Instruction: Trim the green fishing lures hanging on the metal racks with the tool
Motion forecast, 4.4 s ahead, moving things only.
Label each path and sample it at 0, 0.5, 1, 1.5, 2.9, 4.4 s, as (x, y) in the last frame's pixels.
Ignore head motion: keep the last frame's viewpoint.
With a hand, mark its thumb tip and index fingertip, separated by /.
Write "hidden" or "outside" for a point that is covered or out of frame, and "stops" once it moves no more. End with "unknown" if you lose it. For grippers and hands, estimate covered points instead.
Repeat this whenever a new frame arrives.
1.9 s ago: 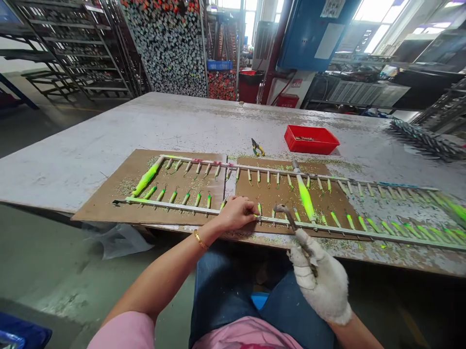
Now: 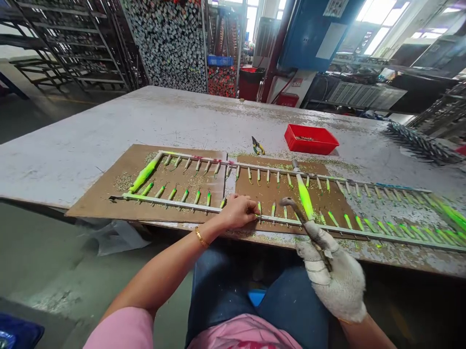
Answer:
curved metal hand tool: (306, 223) (287, 235) (278, 232) (298, 220) (303, 219) (280, 230)
right hand: (295, 244)/(293, 224) (293, 242)/(288, 225) (291, 242)/(284, 225) (293, 239)/(288, 220) (308, 236)/(303, 219) (292, 240)/(285, 224)

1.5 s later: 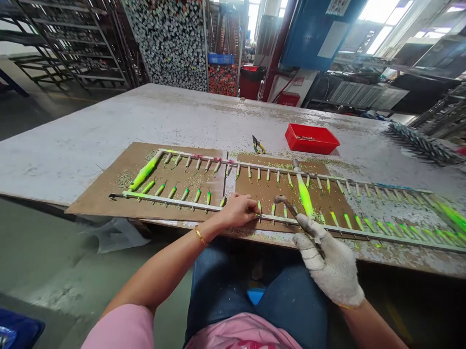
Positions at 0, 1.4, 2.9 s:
curved metal hand tool: (299, 219) (304, 218) (280, 228)
right hand: (293, 237)/(289, 219) (308, 234)/(303, 218) (292, 239)/(286, 223)

